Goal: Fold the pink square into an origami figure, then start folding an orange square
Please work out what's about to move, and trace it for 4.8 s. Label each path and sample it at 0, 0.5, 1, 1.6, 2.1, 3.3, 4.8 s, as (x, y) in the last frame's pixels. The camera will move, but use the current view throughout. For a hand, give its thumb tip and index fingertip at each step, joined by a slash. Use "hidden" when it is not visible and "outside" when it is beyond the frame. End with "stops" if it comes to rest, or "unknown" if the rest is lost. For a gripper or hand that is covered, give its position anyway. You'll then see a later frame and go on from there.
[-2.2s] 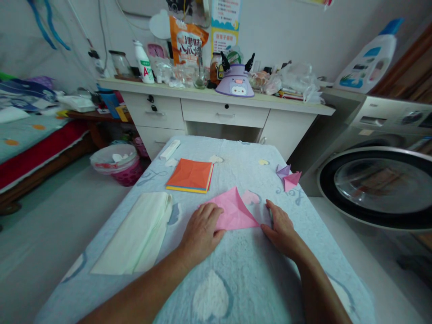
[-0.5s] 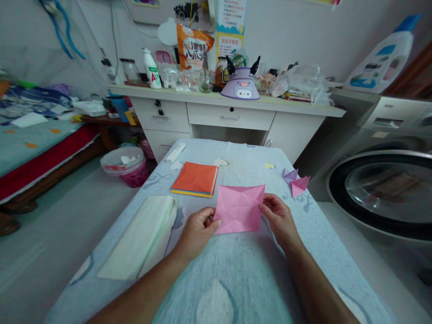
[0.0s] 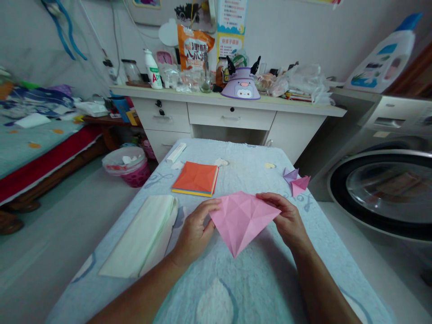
pink square origami paper: (241, 219) (234, 220) (234, 222) (235, 220) (234, 218) (233, 223) (234, 223)
left hand: (213, 218)/(222, 210) (213, 225)/(225, 215) (213, 224)/(223, 215) (209, 228)/(221, 228) (214, 233)/(226, 232) (218, 240)/(228, 241) (211, 223)/(222, 222)
right hand: (262, 207)/(261, 197) (259, 224)/(247, 205) (255, 223)/(245, 209) (254, 233)/(243, 220) (255, 233)/(243, 218) (252, 235)/(244, 219) (254, 229)/(254, 225)

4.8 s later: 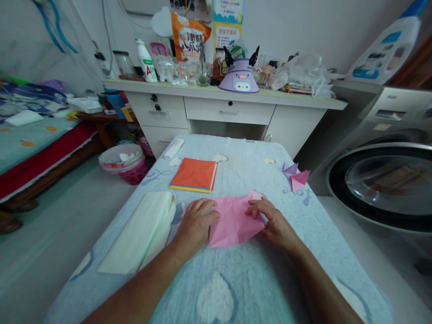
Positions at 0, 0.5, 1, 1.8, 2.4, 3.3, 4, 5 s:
left hand: (210, 219)/(221, 218) (226, 235)/(234, 232) (227, 233)/(229, 232) (217, 223)/(221, 216) (213, 223)/(222, 211) (217, 229)/(216, 210) (204, 235)/(211, 209) (204, 251)/(214, 211)
right hand: (253, 224)/(253, 220) (253, 227)/(247, 219) (250, 224)/(248, 224) (248, 214)/(246, 207) (246, 214)/(245, 213) (235, 222)/(247, 210) (254, 217)/(262, 204) (257, 217)/(253, 204)

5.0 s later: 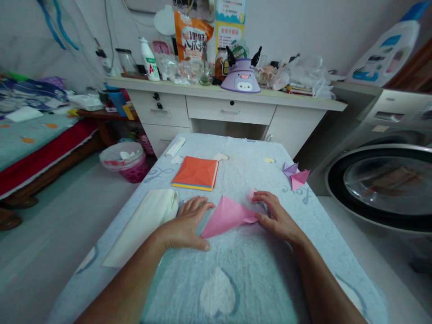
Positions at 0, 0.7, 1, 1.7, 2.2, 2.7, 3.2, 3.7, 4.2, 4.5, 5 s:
pink square origami paper: (228, 216) (229, 212) (238, 200) (237, 209) (230, 219) stops
left hand: (205, 247)/(215, 209) (214, 219)/(214, 218) (213, 204)/(212, 207) (215, 213)/(209, 185) (212, 212)/(215, 208) (211, 212)/(215, 208) (212, 214)/(215, 205) (213, 215)/(217, 203) (214, 215)/(219, 204) stops
right hand: (258, 215)/(253, 202) (252, 215)/(250, 216) (256, 207)/(256, 211) (261, 202)/(262, 199) (251, 212)/(245, 204) (242, 222)/(231, 214) (246, 216)/(240, 204) (251, 214)/(245, 203) (237, 218)/(232, 206) (235, 220)/(230, 209) (244, 230)/(234, 227)

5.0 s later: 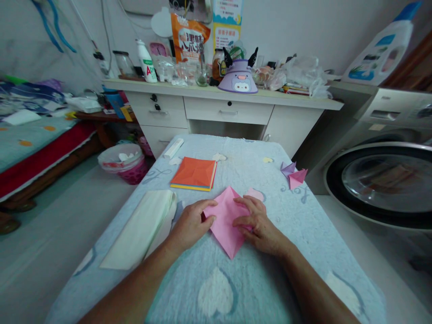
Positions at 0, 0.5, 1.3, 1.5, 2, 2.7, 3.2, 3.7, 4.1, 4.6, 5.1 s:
left hand: (212, 216)/(218, 206) (214, 215)/(218, 204) (214, 216)/(218, 204) (214, 216)/(219, 204) (215, 217)/(219, 208) (213, 214)/(219, 216) (218, 219)/(223, 219) (226, 222)/(229, 225) (228, 222)/(228, 223) (226, 222)/(229, 227) (224, 225)/(230, 231)
right hand: (243, 230)/(232, 227) (241, 234)/(228, 228) (256, 217)/(251, 208) (254, 217)/(246, 204) (250, 213)/(246, 211) (247, 219)/(241, 221) (240, 221)/(235, 220) (234, 223)/(232, 225) (235, 224)/(231, 225) (234, 226)/(231, 227) (246, 219)/(240, 196)

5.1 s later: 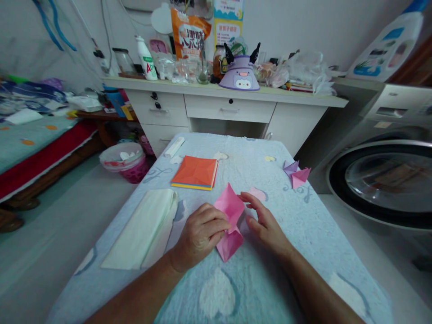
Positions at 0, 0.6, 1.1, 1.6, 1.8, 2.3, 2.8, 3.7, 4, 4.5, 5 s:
pink square origami paper: (229, 221) (229, 228) (222, 227) (221, 222) (224, 219) (222, 217) (223, 218) (236, 212) (235, 211) (233, 206) (234, 207)
left hand: (226, 225)/(232, 231) (221, 218)/(224, 218) (221, 212)/(222, 212) (217, 205)/(214, 210) (220, 209)/(217, 212) (219, 207)/(213, 212) (221, 209)/(214, 208) (227, 228)/(228, 208) (226, 226)/(230, 222) (220, 217)/(219, 221) (237, 225)/(214, 190)
right hand: (248, 219)/(242, 196) (237, 238)/(230, 207) (230, 239)/(226, 209) (226, 242)/(231, 197) (227, 236)/(231, 200) (232, 239)/(227, 210) (230, 230)/(227, 210) (234, 221)/(235, 232) (233, 223)/(234, 230) (236, 220)/(235, 223) (235, 219)/(232, 219)

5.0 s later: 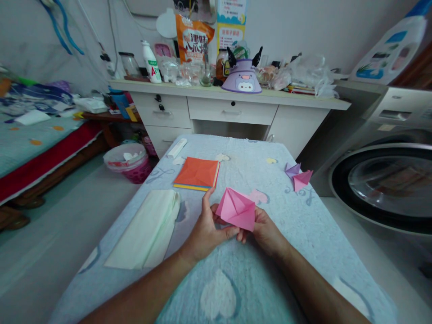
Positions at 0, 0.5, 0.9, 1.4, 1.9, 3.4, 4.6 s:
pink square origami paper: (236, 209) (233, 211) (236, 211) (235, 214) (229, 211) (237, 224) (241, 230)
left hand: (238, 227)/(216, 191) (230, 217)/(221, 193) (235, 221)/(230, 208) (237, 224)/(238, 220) (231, 216)/(230, 218) (240, 231)/(238, 237) (241, 232)/(240, 234)
right hand: (237, 221)/(233, 220) (236, 224)/(232, 223) (240, 216)/(239, 220) (238, 219)/(239, 226) (245, 211)/(246, 220) (252, 218)/(242, 216) (244, 213)/(247, 222)

